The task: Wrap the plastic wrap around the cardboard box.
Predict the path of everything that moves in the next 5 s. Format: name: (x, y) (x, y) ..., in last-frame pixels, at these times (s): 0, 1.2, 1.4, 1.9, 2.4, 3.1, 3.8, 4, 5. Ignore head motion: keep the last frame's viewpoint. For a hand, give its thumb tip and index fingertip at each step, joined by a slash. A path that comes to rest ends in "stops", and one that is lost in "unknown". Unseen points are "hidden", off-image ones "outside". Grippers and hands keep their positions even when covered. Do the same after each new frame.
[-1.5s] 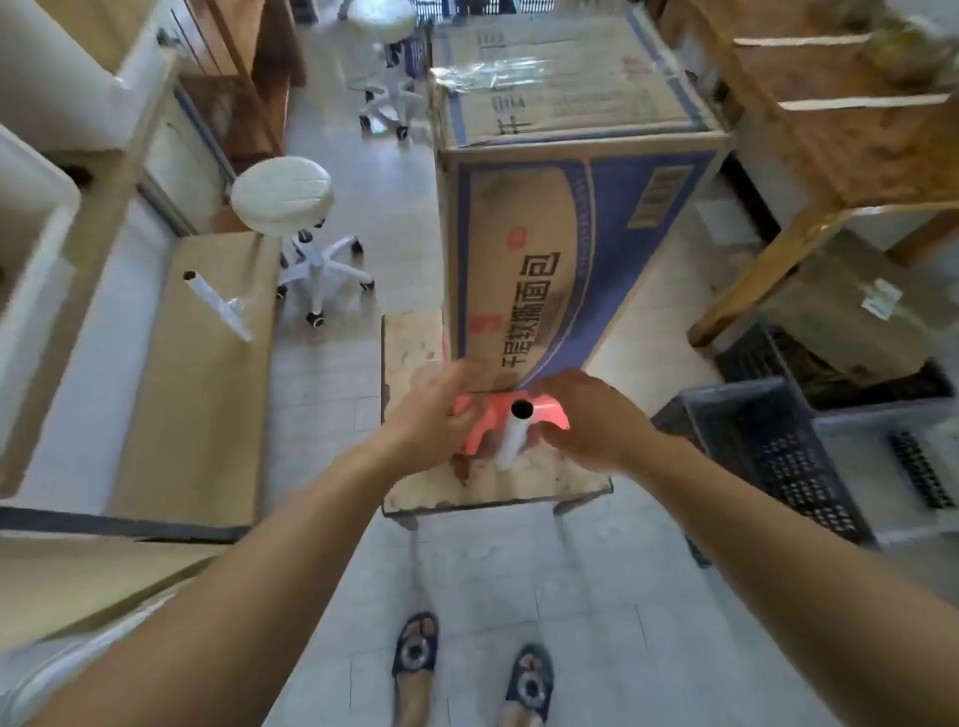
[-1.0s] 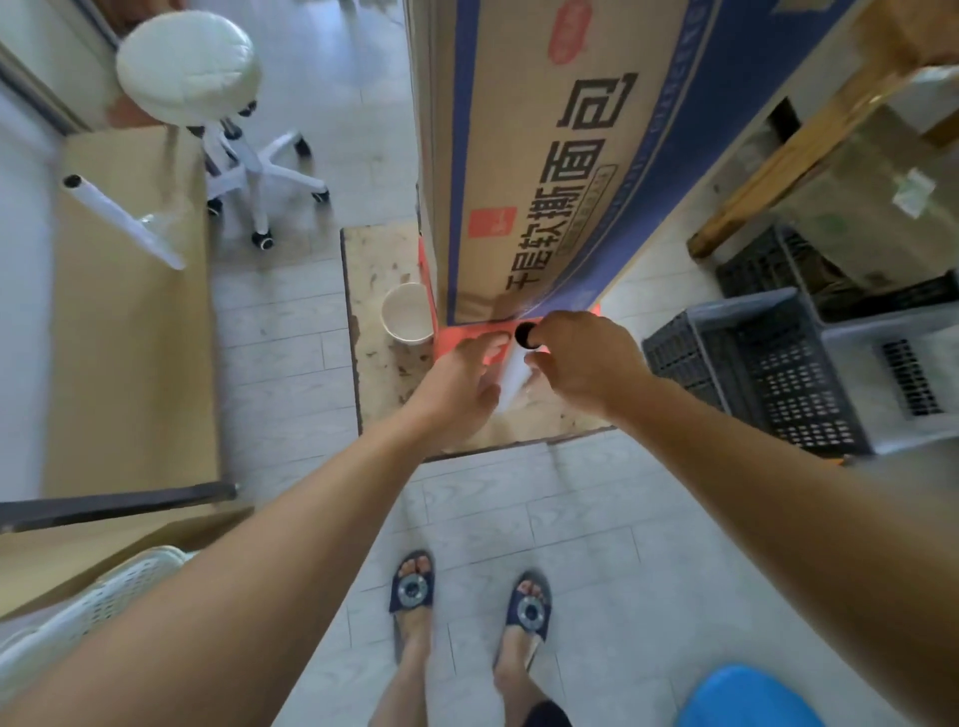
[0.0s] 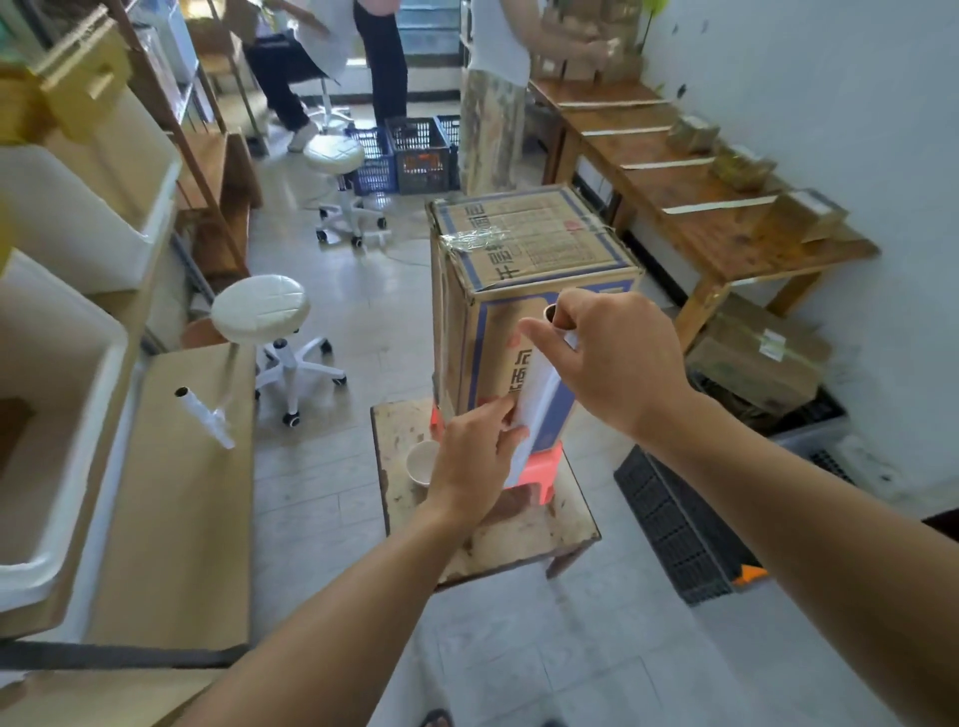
roll of clear plastic wrap: (535, 394) (419, 459) (413, 468) (423, 454) (442, 416) (488, 386) (506, 382) (514, 380) (549, 390)
left hand: (523, 424)/(516, 422) (414, 467)/(424, 449) (422, 488)/(427, 474) (423, 474)/(441, 462) (421, 449)/(428, 428) (419, 386)/(421, 399) (460, 401)/(458, 408) (462, 440)/(452, 433) (499, 452)/(499, 426)
right hand: (522, 319)/(562, 339) (420, 434)/(440, 448) (420, 453)/(439, 466) (434, 440)/(452, 458) (454, 376)/(462, 401) (509, 369)/(527, 353) (526, 344)/(540, 315) (532, 344)/(547, 309) (566, 342)/(582, 308)

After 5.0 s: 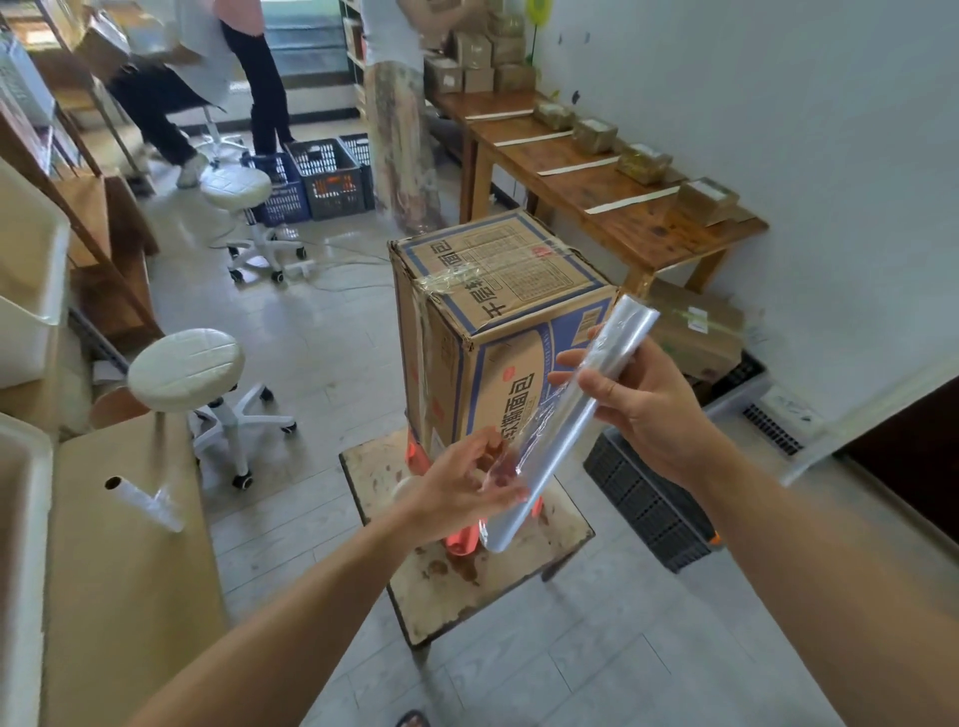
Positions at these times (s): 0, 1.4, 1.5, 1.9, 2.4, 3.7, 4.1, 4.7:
roll of clear plastic wrap: (569, 424) (612, 416) (619, 433) (615, 454) (607, 427) (682, 366) (606, 381) (504, 415)
left hand: (530, 494)/(520, 466) (568, 343)/(579, 359) (567, 341)/(578, 358) (562, 344)/(570, 363) (555, 370)/(572, 356) (627, 357)/(591, 357) (547, 312)/(574, 327) (442, 314)/(455, 309)
right hand: (582, 377)/(584, 339) (593, 389)/(604, 370) (597, 392)/(608, 365) (614, 394)/(603, 371) (606, 400)/(595, 395) (646, 416)/(661, 353) (574, 400)/(585, 353) (474, 412)/(479, 378)

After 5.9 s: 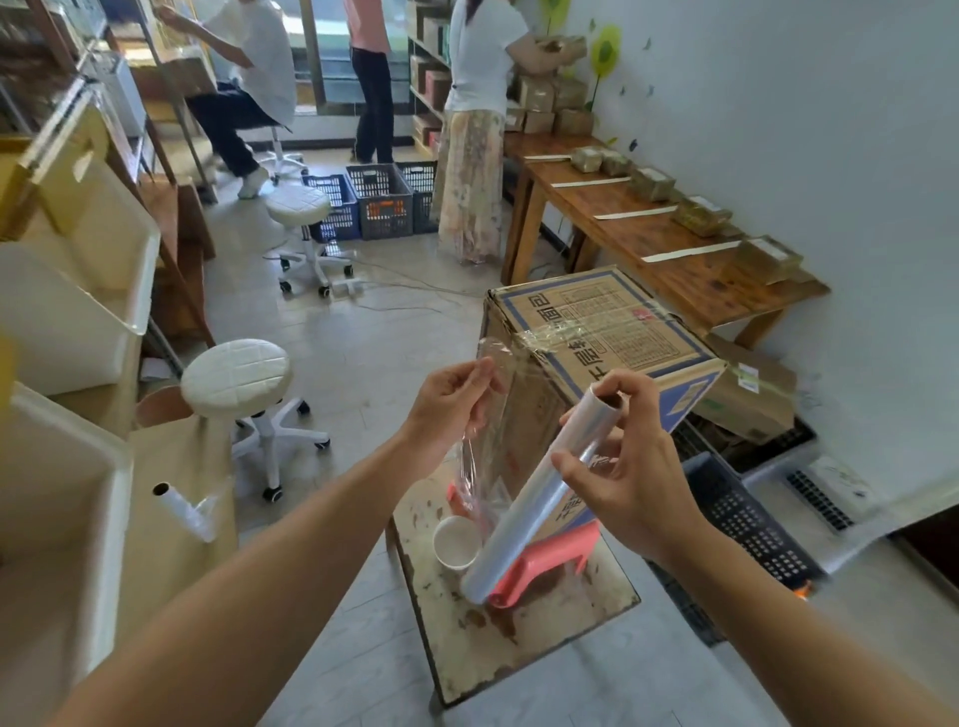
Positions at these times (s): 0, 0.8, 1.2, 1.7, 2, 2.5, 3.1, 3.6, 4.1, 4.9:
roll of clear plastic wrap: (539, 496) (507, 452) (508, 446) (515, 448) (513, 449) (512, 449) (512, 448) (508, 423) stops
left hand: (484, 362)/(500, 389) (496, 341)/(497, 362) (482, 345)/(484, 352) (480, 293)/(500, 290) (461, 294)/(484, 293) (503, 462)/(507, 452) (490, 486)/(484, 491) (480, 442)/(481, 446) (465, 391)/(474, 389) (469, 376)/(501, 377)
right hand: (550, 451)/(591, 394) (531, 409)/(550, 423) (531, 399)/(553, 411) (528, 404)/(552, 413) (527, 404)/(552, 415) (529, 404)/(554, 413) (531, 402)/(554, 410) (516, 400)/(542, 405) stops

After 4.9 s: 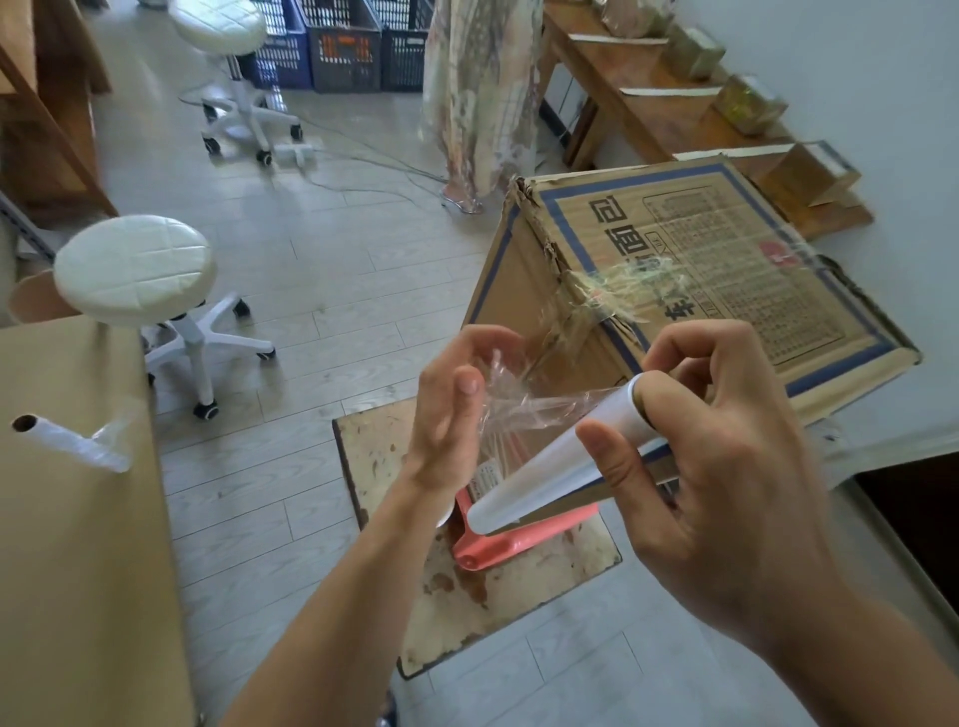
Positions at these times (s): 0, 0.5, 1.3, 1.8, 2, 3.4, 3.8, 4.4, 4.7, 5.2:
roll of clear plastic wrap: (560, 462) (565, 471) (565, 470) (586, 518) (589, 530) (677, 547) (670, 547) (675, 544) stops
left hand: (481, 355)/(527, 342) (512, 246)/(523, 267) (483, 235)/(527, 252) (485, 245)/(520, 271) (488, 242)/(526, 272) (443, 239)/(475, 299) (440, 411)/(449, 412) (444, 441)/(457, 420) (471, 465)/(470, 447) (575, 316)/(526, 270)
right hand: (586, 420)/(642, 441) (585, 435)/(636, 454) (604, 455)/(637, 455) (630, 550)/(647, 530) (606, 530)/(668, 531) (635, 526)/(713, 474) (640, 518)/(722, 466) (643, 515)/(731, 466) (641, 512)/(735, 467) (674, 513)/(737, 470)

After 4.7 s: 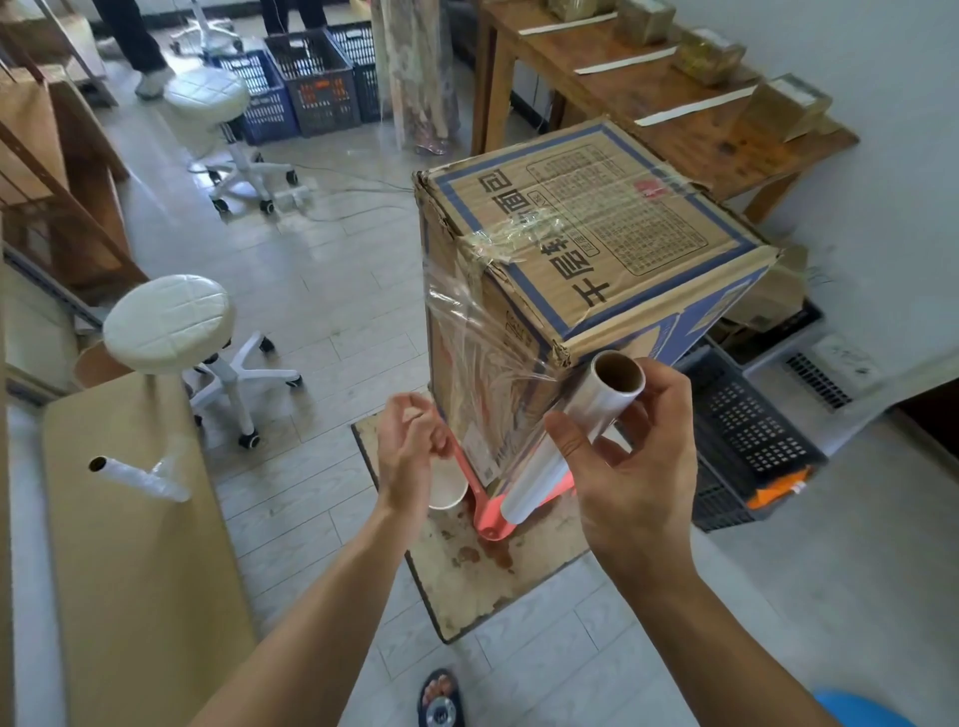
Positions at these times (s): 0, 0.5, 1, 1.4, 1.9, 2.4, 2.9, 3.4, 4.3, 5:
roll of clear plastic wrap: (571, 438) (579, 437) (585, 416) (609, 403) (652, 369) (691, 352) (714, 332) (700, 295) (653, 247) (599, 218)
left hand: (435, 421)/(435, 407) (472, 274)/(444, 247) (472, 272)/(445, 251) (478, 294)/(474, 286) (478, 288)/(578, 283) (485, 293)/(586, 282) (481, 296)/(582, 284) (454, 219)/(568, 225) (526, 151)/(481, 219) (512, 149)/(497, 221)
right hand: (540, 418)/(609, 368) (571, 416)/(618, 372) (544, 419)/(619, 367) (582, 427)/(613, 409) (623, 391)/(670, 375) (658, 383)/(700, 363) (677, 355)/(705, 343) (695, 323)/(681, 308) (651, 265)/(646, 248) (603, 234)/(588, 209)

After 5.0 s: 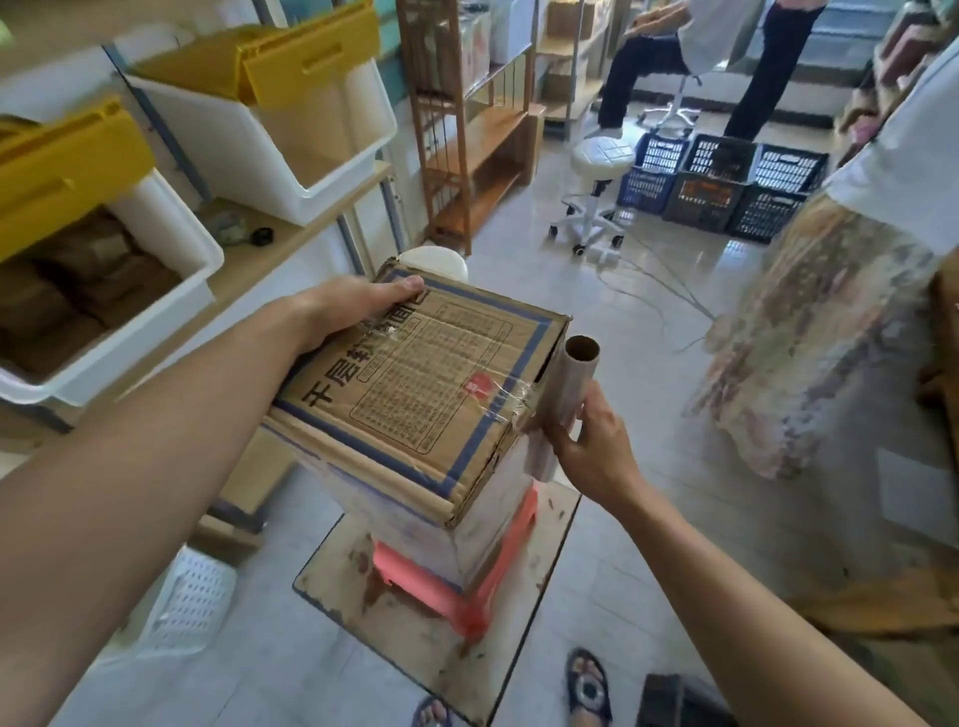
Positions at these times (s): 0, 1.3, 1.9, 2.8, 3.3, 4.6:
roll of clear plastic wrap: (560, 406) (506, 333) (472, 317) (419, 304) (395, 307) (355, 341)
left hand: (428, 282)/(409, 325) (438, 252)/(413, 305) (397, 240)/(393, 293) (351, 254)/(374, 300) (356, 228)/(370, 276) (330, 232)/(275, 246)
right hand: (549, 420)/(558, 391) (514, 370)/(487, 335) (489, 340)/(470, 323) (432, 319)/(425, 305) (425, 318)/(410, 318) (378, 342)/(360, 365)

